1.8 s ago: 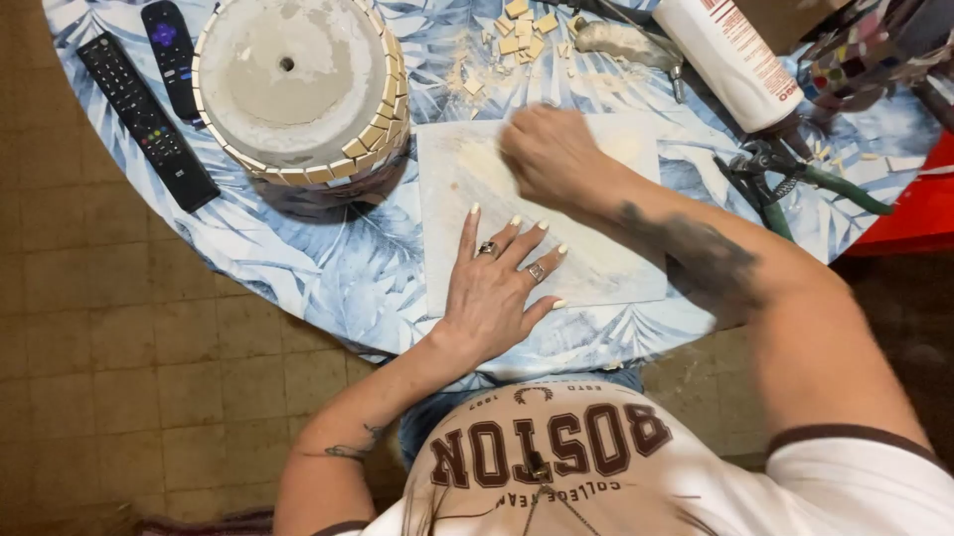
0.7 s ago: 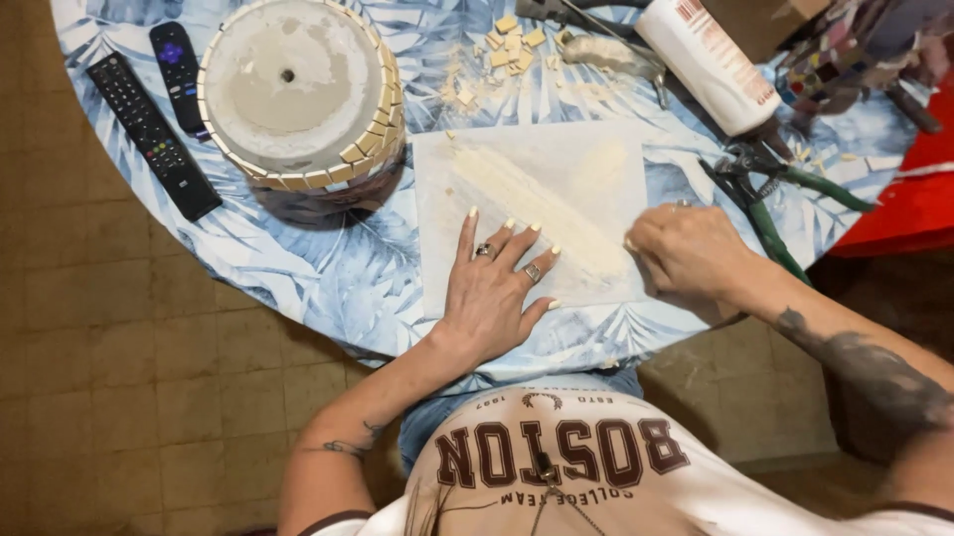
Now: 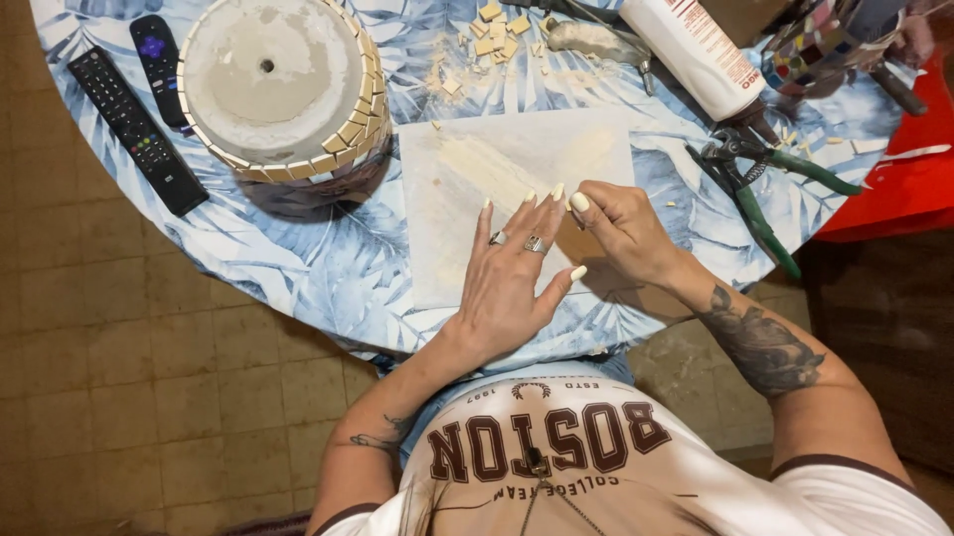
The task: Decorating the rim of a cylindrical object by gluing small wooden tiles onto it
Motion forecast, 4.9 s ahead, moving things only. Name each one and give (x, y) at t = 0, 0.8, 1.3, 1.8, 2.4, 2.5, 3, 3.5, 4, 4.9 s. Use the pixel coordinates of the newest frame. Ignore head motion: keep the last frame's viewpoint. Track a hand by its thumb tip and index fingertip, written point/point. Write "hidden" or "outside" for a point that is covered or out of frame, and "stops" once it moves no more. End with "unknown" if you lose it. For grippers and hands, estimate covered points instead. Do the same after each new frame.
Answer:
small cream tile: (571, 205) (567, 210) (565, 213) (548, 218) hidden hidden hidden hidden hidden (562, 217)
left hand: (579, 271)/(564, 197) (538, 282)/(541, 241) (561, 244)/(539, 205) (545, 227)/(539, 211) (545, 255)/(534, 221) (541, 272)/(539, 228) (540, 272)/(541, 235) (538, 273)/(538, 234) (538, 272)/(540, 235) (561, 256)/(560, 208)
right hand: (579, 199)/(584, 228) (501, 160)/(516, 160) (578, 209)/(563, 236) (562, 217)/(541, 241) (554, 220)/(568, 246) (572, 231)/(591, 240) (573, 227)/(588, 232) (545, 204)/(563, 207) (476, 147)/(495, 150) (565, 214)/(570, 252)

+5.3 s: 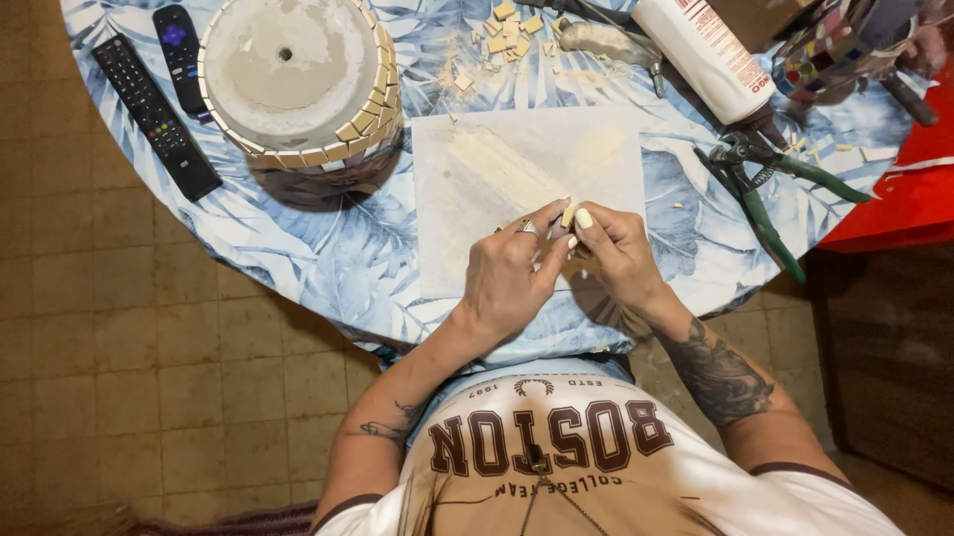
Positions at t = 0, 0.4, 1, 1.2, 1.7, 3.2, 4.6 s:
small cream tile: (568, 214) (562, 220) (518, 185) (507, 191) (425, 188) (382, 151) (548, 186)
white glue bottle: (707, 55) (707, 55) (707, 55) (707, 55) (707, 55) (707, 55) (729, 6)
left hand: (565, 240)/(560, 205) (553, 224)/(558, 205) (523, 221)/(513, 168) (507, 218)/(499, 171) (423, 194)/(419, 184) (366, 162)/(378, 149) (541, 182)/(535, 190)
right hand: (581, 209)/(576, 251) (582, 211)/(568, 257) (537, 184)/(546, 174) (516, 193)/(522, 180) (434, 191)/(428, 193) (389, 158)/(394, 149) (702, 43)/outside

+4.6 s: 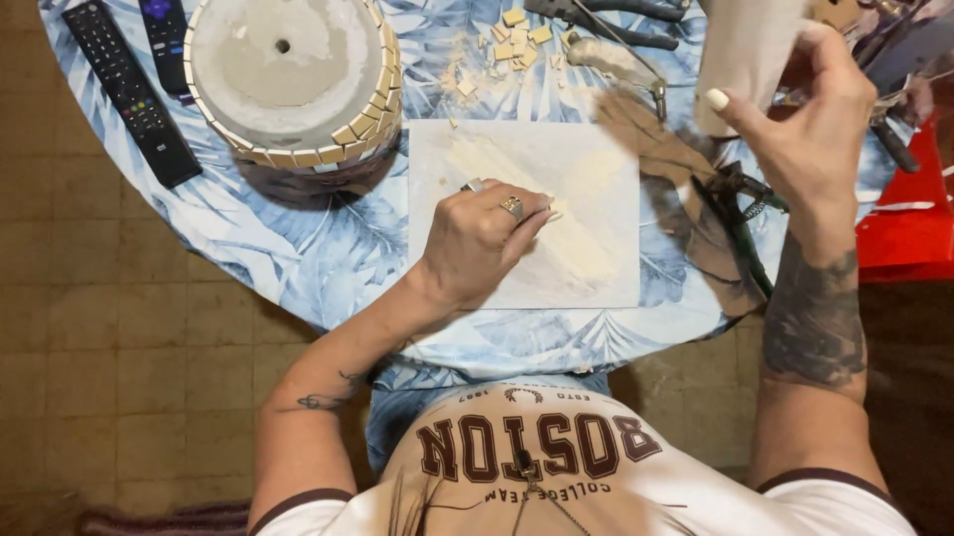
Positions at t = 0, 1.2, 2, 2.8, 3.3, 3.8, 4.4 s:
small cream tile: (553, 214) (554, 218) (549, 216) (410, 208) (320, 161) (300, 150) (315, 149)
white glue bottle: (748, 52) (775, 124) (768, 96) (676, 82) stops
left hand: (546, 210)/(540, 216) (547, 213)/(536, 217) (540, 219)/(533, 223) (393, 220)/(392, 241) (304, 207)/(290, 191) (345, 197)/(292, 147) (346, 193)/(299, 144)
right hand: (717, 83)/(773, 41) (679, 189)/(774, 110) (664, 168)/(734, 91) (430, 206)/(426, 207) (342, 160)/(337, 158) (311, 144)/(317, 147) (350, 189)/(334, 170)

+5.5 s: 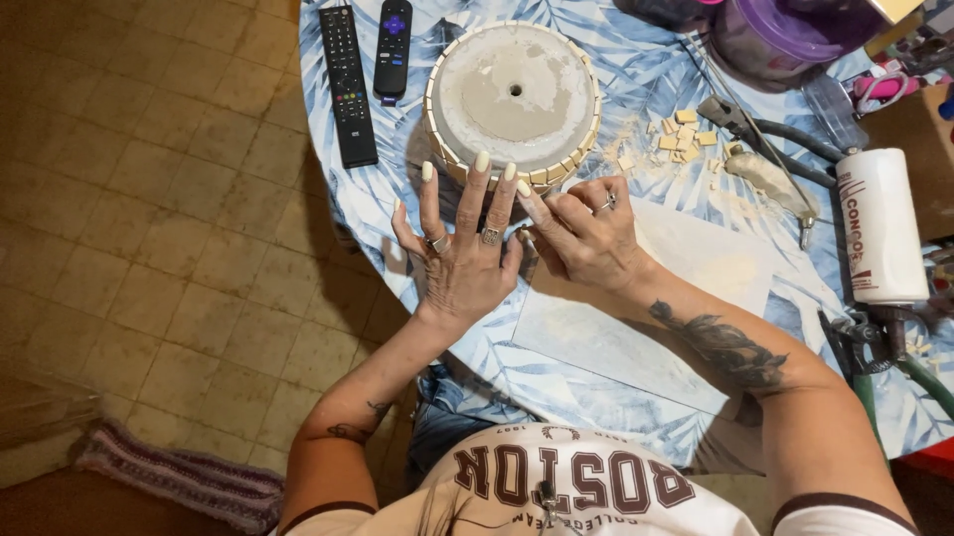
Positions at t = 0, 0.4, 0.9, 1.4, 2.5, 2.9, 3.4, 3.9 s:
long thin stick: (759, 128) (759, 128) (759, 128) (759, 128) (759, 128) (748, 119) (727, 133) (707, 147)
left hand: (506, 226)/(517, 171) (505, 227)/(515, 173) (507, 231)/(516, 174) (509, 231)/(516, 173) (493, 221)/(523, 187) (478, 214)/(519, 186) (473, 215)/(517, 185) (467, 219)/(517, 183)
right hand: (534, 225)/(519, 194) (536, 222)/(522, 194) (528, 223)/(521, 192) (528, 220)/(523, 194) (623, 238)/(625, 204) (750, 154)/(776, 159) (780, 115)/(790, 120) (739, 172)/(751, 196)

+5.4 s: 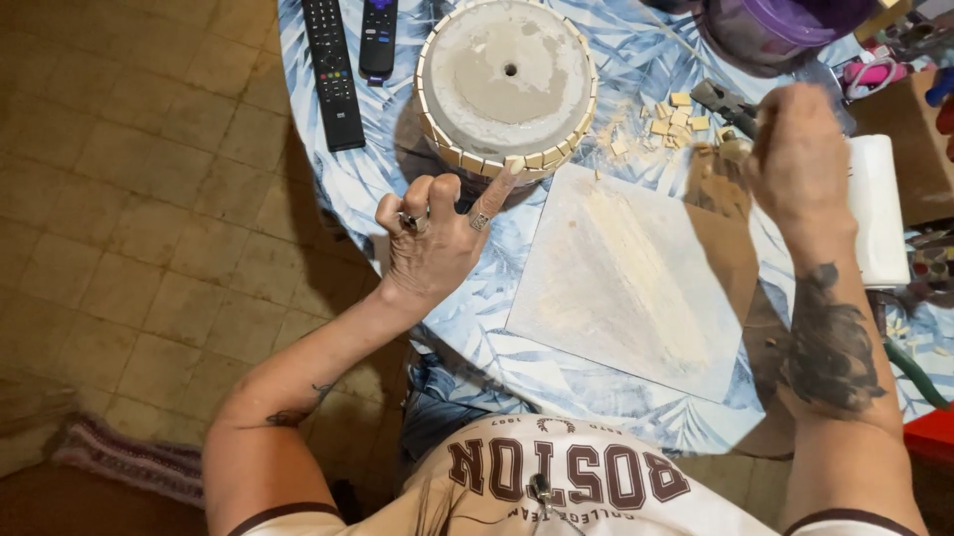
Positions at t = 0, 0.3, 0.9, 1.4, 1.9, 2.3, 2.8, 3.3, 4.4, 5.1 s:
long thin stick: (738, 101) (751, 88) (705, 94) (697, 96) (705, 102) (757, 116) (796, 126) (788, 126) (808, 133) (810, 135)
left hand: (460, 202)/(510, 170) (457, 202)/(510, 172) (448, 207)/(508, 171) (440, 209)/(507, 173) (446, 205)/(509, 173) (449, 207)/(510, 171) (446, 205)/(515, 172) (449, 210)/(509, 171) (458, 216)/(511, 169) (445, 207)/(510, 171)
right hand: (757, 143)/(766, 124) (771, 78)/(734, 72) (623, 122)/(596, 118) (608, 127)/(585, 123) (615, 129)/(594, 130) (703, 122)/(673, 126) (737, 129)/(697, 137) (731, 127)/(695, 134) (744, 134)/(706, 137) (748, 137)/(707, 143)

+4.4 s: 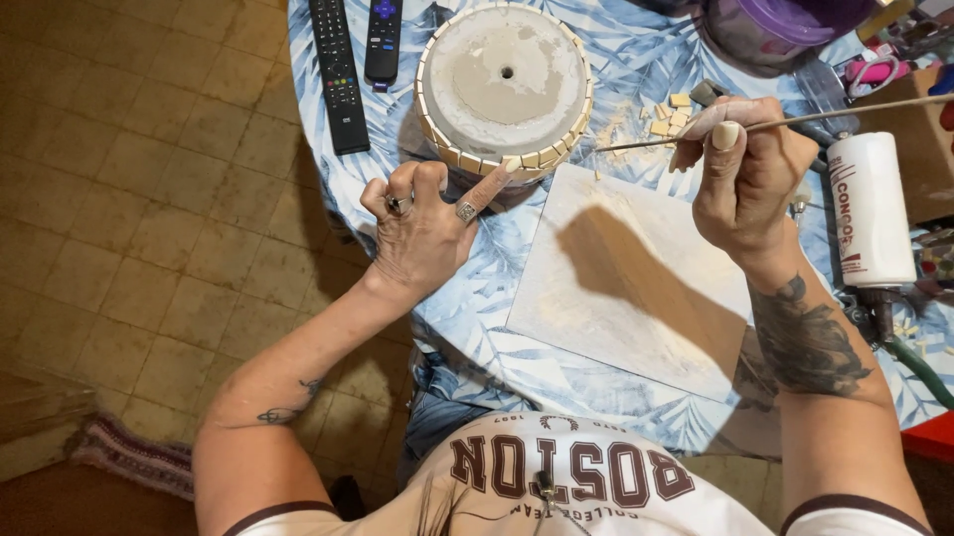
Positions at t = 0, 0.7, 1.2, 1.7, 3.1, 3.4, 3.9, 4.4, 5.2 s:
long thin stick: (784, 122) (788, 125) (791, 132) (755, 154) (764, 112) stops
tile-covered cylindrical pot: (502, 89) (502, 89) (502, 89) (502, 89) (502, 89) (503, 95) (502, 85) (488, 94) (491, 112)
left hand: (459, 214)/(507, 167) (445, 206)/(506, 169) (459, 206)/(507, 178) (501, 235)/(464, 253) (380, 62)/(422, 32) (404, 49)/(459, 34) (381, 73)/(416, 35) (370, 93)/(407, 56) (417, 207)/(378, 137)
right hand: (728, 127)/(694, 131) (733, 129)/(696, 138) (741, 137)/(708, 137) (716, 164)/(689, 182) (628, 90)/(607, 52) (612, 90)/(558, 57) (605, 44)/(534, 27) (585, 47)/(517, 43) (623, 153)/(620, 86)

